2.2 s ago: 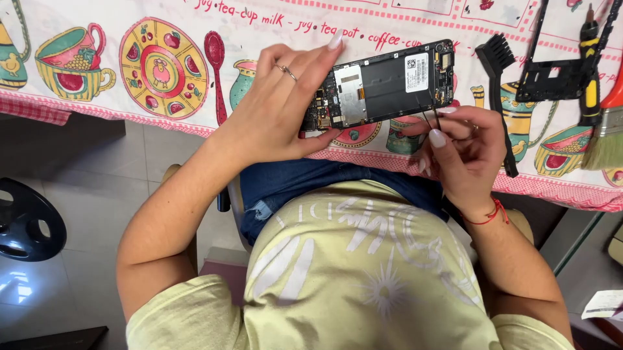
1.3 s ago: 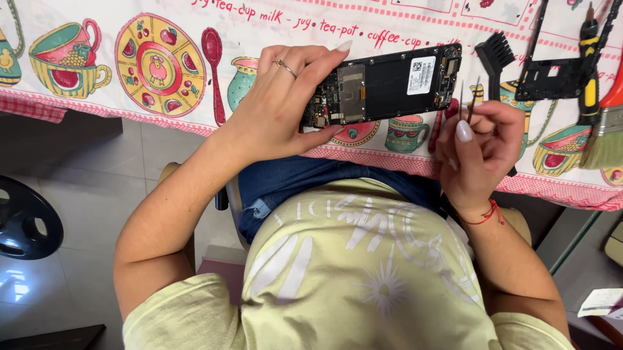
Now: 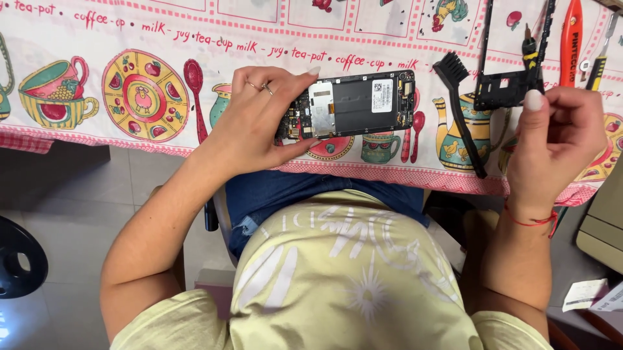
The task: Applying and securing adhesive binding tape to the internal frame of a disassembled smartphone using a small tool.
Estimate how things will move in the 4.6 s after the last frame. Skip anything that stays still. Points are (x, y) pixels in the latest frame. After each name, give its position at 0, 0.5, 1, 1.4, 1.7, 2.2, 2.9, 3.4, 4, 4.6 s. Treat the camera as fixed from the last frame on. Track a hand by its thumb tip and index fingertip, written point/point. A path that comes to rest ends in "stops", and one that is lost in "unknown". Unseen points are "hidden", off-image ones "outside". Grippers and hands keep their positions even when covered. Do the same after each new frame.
disassembled smartphone: (343, 106) (341, 110) (342, 110) (343, 108) (341, 109) (341, 112) (346, 112) (347, 112) (350, 112) (351, 121)
black tweezers: (537, 86) (484, 113) (432, 152) (436, 146) (435, 147) (433, 151) (431, 155) (436, 150) (445, 143) (444, 142)
left hand: (319, 137)/(313, 77) (317, 138)/(312, 95) (319, 140)/(316, 95) (319, 135)/(316, 87) (320, 138)/(313, 89) (322, 144)/(304, 104) (321, 142)/(305, 114) (321, 143)/(305, 116) (324, 146)/(306, 117) (325, 161)/(305, 139)
right hand: (537, 92)/(542, 104) (476, 115)/(491, 109) (416, 155)/(418, 139) (423, 147)/(420, 137) (419, 147)/(416, 137) (415, 152)/(429, 155) (410, 146)/(433, 163) (419, 148)/(440, 155) (423, 139)/(434, 139) (425, 132)/(435, 138)

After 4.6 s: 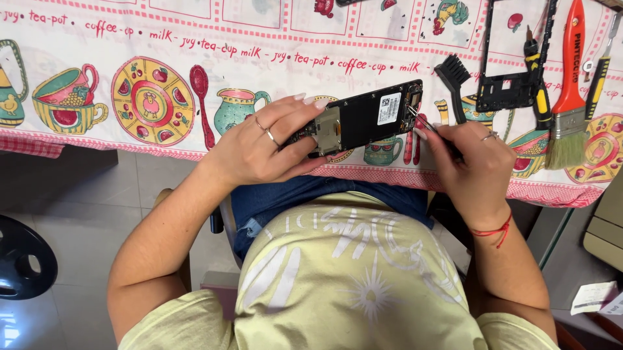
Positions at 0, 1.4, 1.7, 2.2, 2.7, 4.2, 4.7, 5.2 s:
black tweezers: (446, 143) (455, 129) (460, 124) (478, 124) (456, 119) (456, 160) (458, 142) (468, 129)
left hand: (326, 162)/(306, 141) (319, 145)/(322, 98) (316, 147)/(327, 106) (313, 152)/(329, 115) (313, 151)/(327, 114) stops
right hand: (427, 133)/(437, 139) (430, 122)/(451, 120) (447, 121)/(471, 119) (470, 107)/(472, 99) (434, 118)/(435, 110) (445, 145)/(426, 145) (434, 133)/(447, 139) (445, 118)/(465, 133)

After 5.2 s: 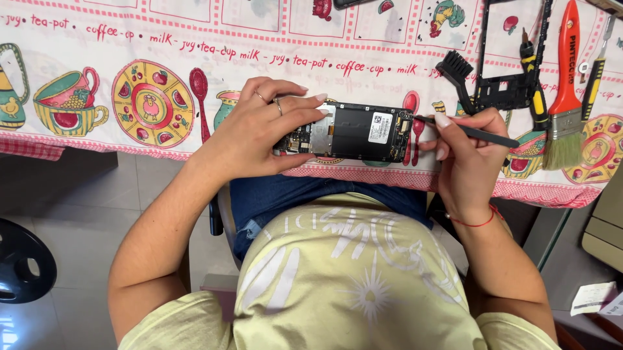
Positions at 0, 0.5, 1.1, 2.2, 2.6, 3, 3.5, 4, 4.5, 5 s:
black tweezers: (465, 130) (465, 129) (429, 171) (464, 131) (459, 134) (449, 153) (441, 160) (466, 130) (439, 159) (431, 162)
right hand: (442, 119)/(462, 134) (440, 120)/(462, 128) (422, 150)/(419, 149) (435, 121)/(454, 125) (432, 123)/(446, 125) (425, 135)/(431, 148) (427, 141)/(421, 137) (440, 119)/(463, 129) (430, 144)/(420, 142) (419, 149)/(417, 149)

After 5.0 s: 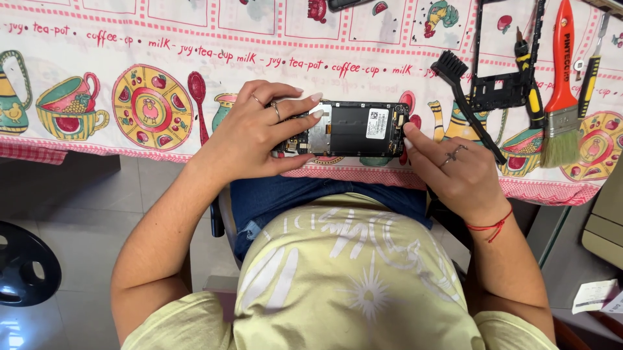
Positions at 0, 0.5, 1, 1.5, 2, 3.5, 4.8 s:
disassembled smartphone: (341, 128) (340, 129) (339, 129) (338, 128) (339, 129) (342, 122) (339, 116)
black tweezers: (428, 160) (452, 140) (451, 140) (443, 148) (442, 151) (423, 152) (450, 134)
left hand: (314, 153)/(315, 119) (313, 153)/(316, 119) (311, 153)/(315, 119) (311, 153)/(315, 118) (311, 152)/(316, 119) (314, 148)/(320, 107) (315, 144)/(313, 100)
right hand: (416, 148)/(414, 148) (426, 126)/(441, 133) (424, 125)/(442, 135) (422, 141)/(427, 141) (424, 142)/(423, 140) (413, 141)/(411, 125) (419, 130)/(423, 119)

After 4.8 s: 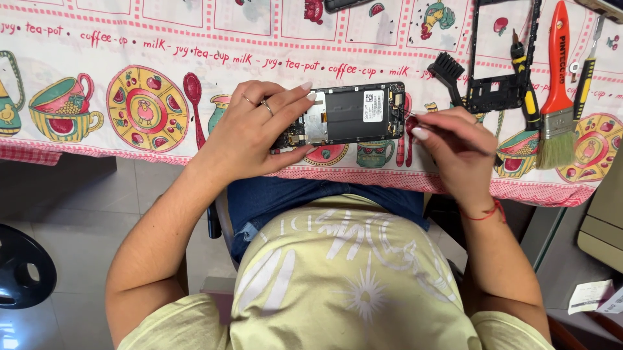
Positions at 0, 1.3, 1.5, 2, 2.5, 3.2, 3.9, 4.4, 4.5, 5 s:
black tweezers: (449, 134) (445, 155) (443, 157) (433, 175) (432, 180) (428, 182) (425, 181) (429, 191) (439, 191) (440, 181)
right hand: (418, 130)/(421, 119) (413, 145)/(420, 148) (416, 145)/(415, 149) (412, 159)/(411, 158) (410, 162)/(409, 161) (409, 162)/(407, 159) (411, 161)/(405, 158) (406, 174)/(406, 168) (412, 167)/(416, 164) (413, 161)/(417, 160)

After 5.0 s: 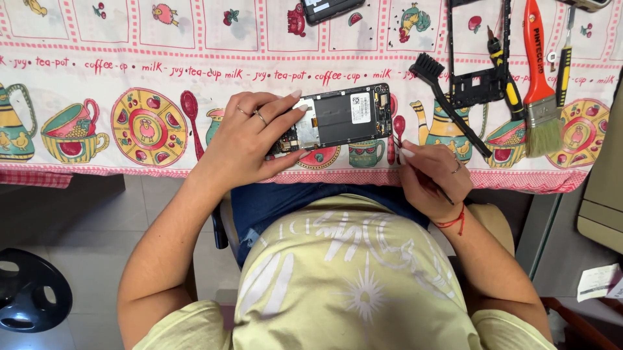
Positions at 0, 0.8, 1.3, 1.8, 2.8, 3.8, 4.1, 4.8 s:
black tweezers: (425, 174) (429, 169) (450, 136) (448, 139) (533, 73) (533, 79) stops
small black cleaning brush: (447, 107) (447, 107) (447, 107) (447, 107) (447, 107) (425, 125) (421, 123) (421, 119)
left hand: (306, 148)/(306, 113) (308, 149)/(306, 114) (304, 145)/(309, 111) (305, 147)/(311, 112) (310, 148)/(313, 110) (308, 146)/(306, 101) (307, 146)/(286, 125) (308, 146)/(294, 114)
right hand: (401, 157)/(405, 156) (405, 155)/(406, 152) (416, 135)/(424, 130) (416, 144)/(422, 137) (533, 87)/(545, 75) (424, 128)/(421, 107) (427, 132)/(417, 117) (420, 123)/(418, 113)

